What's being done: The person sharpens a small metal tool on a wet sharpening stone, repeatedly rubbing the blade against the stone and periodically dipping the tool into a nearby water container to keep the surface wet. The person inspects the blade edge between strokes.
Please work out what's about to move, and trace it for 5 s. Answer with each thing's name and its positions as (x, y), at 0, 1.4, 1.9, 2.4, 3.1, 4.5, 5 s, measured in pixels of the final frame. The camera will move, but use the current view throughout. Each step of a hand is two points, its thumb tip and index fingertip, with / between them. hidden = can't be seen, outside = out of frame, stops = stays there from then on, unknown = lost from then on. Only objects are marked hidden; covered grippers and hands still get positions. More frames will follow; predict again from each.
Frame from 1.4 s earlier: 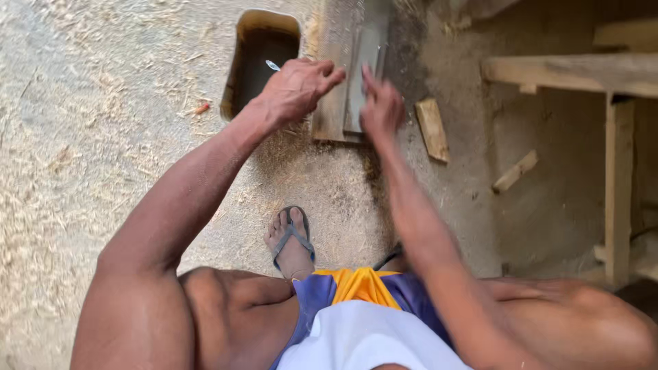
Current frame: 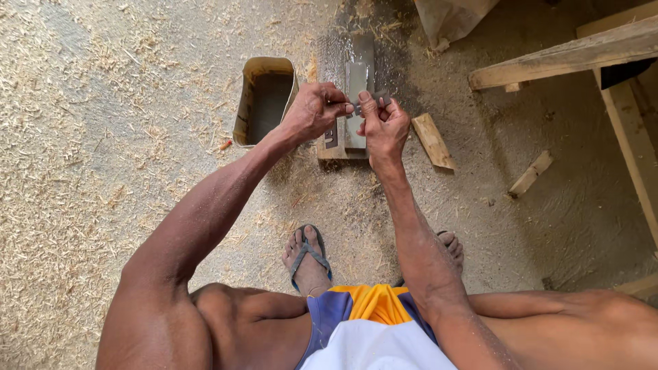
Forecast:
small slotted metal planer blade: (366, 107) hidden hidden (375, 106) (368, 121) hidden (361, 64)
dark slotted metal planer blade: (331, 134) outside (236, 20) (268, 62) hidden hidden hidden
left hand: (351, 108)/(350, 108) outside outside/(203, 3) (250, 28)/(257, 37) (293, 93)/(280, 91) (305, 100)/(295, 96) (303, 101)/(294, 98)
right hand: (363, 96)/(366, 105) (286, 93)/(279, 89) (292, 90)/(280, 87) (372, 99)/(374, 102) (364, 129)/(372, 106) (364, 112)/(357, 110) (365, 75)/(362, 67)

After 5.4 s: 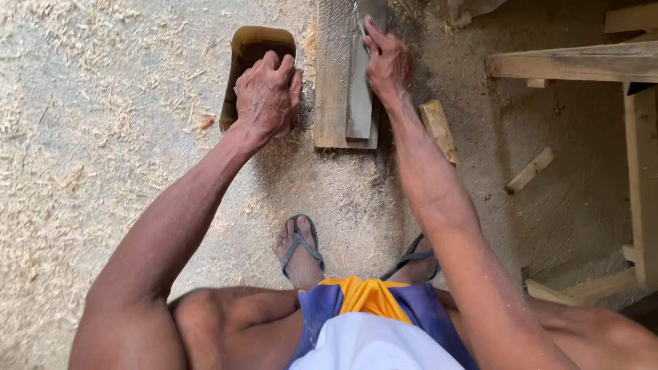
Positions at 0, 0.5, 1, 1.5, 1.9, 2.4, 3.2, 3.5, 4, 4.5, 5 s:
small slotted metal planer blade: (366, 31) (366, 31) (365, 30) (365, 30) (364, 40) (361, 115) hidden hidden hidden (366, 34) hidden
right hand: (369, 47)/(363, 36) (374, 83)/(364, 71) (369, 83)/(362, 76) (371, 44)/(364, 39) (365, 54)/(365, 52) (364, 77)/(362, 72) (368, 102)/(362, 79) (372, 97)/(361, 77) (368, 80)/(362, 96) (372, 54)/(363, 54) (368, 103)/(361, 89)

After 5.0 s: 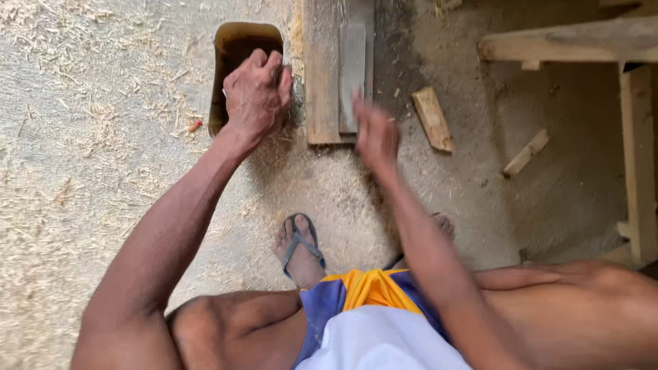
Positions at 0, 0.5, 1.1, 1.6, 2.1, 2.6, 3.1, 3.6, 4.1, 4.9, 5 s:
right hand: (359, 94)/(351, 80) (360, 83)/(348, 78) (360, 77)/(350, 76) (363, 84)/(345, 68) (358, 44)/(348, 25) (362, 67)/(348, 60) (364, 87)/(348, 73) (359, 46)/(350, 29) (365, 66)/(348, 57) (359, 86)/(346, 75) (358, 78)/(346, 72)

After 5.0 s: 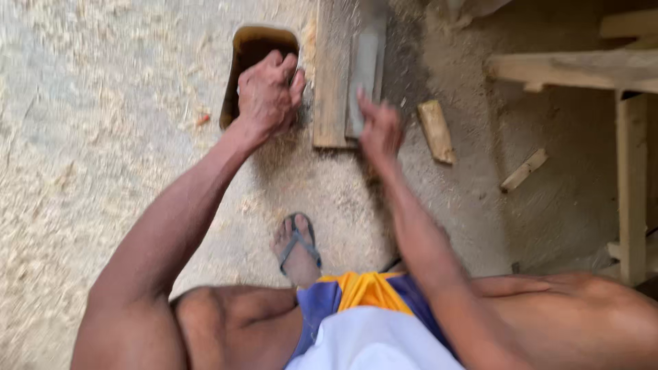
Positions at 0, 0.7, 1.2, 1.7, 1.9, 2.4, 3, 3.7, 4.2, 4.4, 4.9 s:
small slotted metal planer blade: hidden (341, 33) hidden hidden hidden (335, 30) (372, 89) (364, 87) (375, 104) (377, 109) (370, 111)
dark slotted metal planer blade: hidden hidden hidden (242, 50) (244, 47) hidden hidden (314, 92) (309, 114) (308, 116) hidden
left hand: (300, 72)/(289, 72) outside/(237, 6) outside/(218, 17) outside outside (275, 35)/(287, 32) (281, 78)/(280, 78) (340, 52)/(346, 37) (363, 90)/(363, 84) (367, 96)/(360, 91) (359, 102)/(358, 92)
right hand: (366, 85)/(356, 79) (349, 19)/(342, 19) (273, 77)/(275, 77) (279, 55)/(269, 49) (281, 58)/(274, 55) (332, 22)/(338, 30) (372, 78)/(363, 75) (365, 87)/(349, 78) (387, 102)/(371, 103) (392, 99)/(374, 107) (381, 105)/(374, 115)

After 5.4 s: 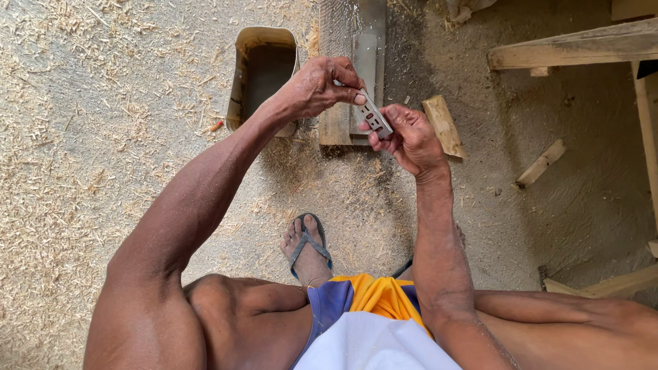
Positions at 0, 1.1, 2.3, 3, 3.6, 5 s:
small slotted metal planer blade: (373, 114) (378, 101) (367, 35) (371, 78) (375, 115) hidden
left hand: (363, 103)/(363, 92) (269, 71)/(268, 45) (305, 75)/(293, 46) (304, 74)/(300, 51) stops
right hand: (390, 109)/(375, 115) (376, 117)/(382, 87) (372, 55)/(374, 28) (374, 66)/(371, 44) (381, 96)/(377, 73) (381, 77)/(375, 53)

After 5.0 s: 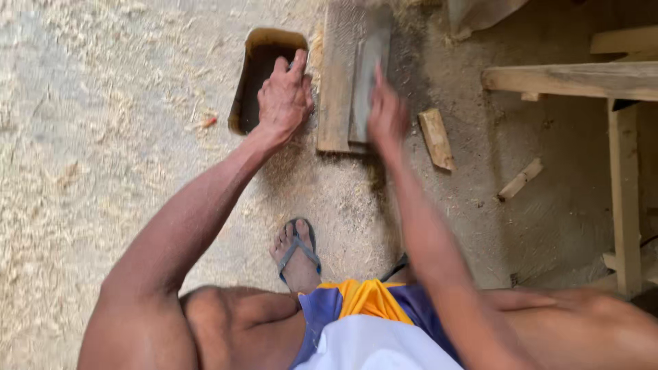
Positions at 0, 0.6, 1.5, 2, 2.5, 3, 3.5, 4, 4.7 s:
right hand: (379, 85)/(376, 62) (382, 84)/(380, 59) (376, 87)/(376, 62) (378, 106)/(374, 86) (382, 72)/(379, 54) (373, 96)/(374, 67) (378, 88)/(374, 61) (374, 74)/(375, 42) (380, 69)/(376, 47)

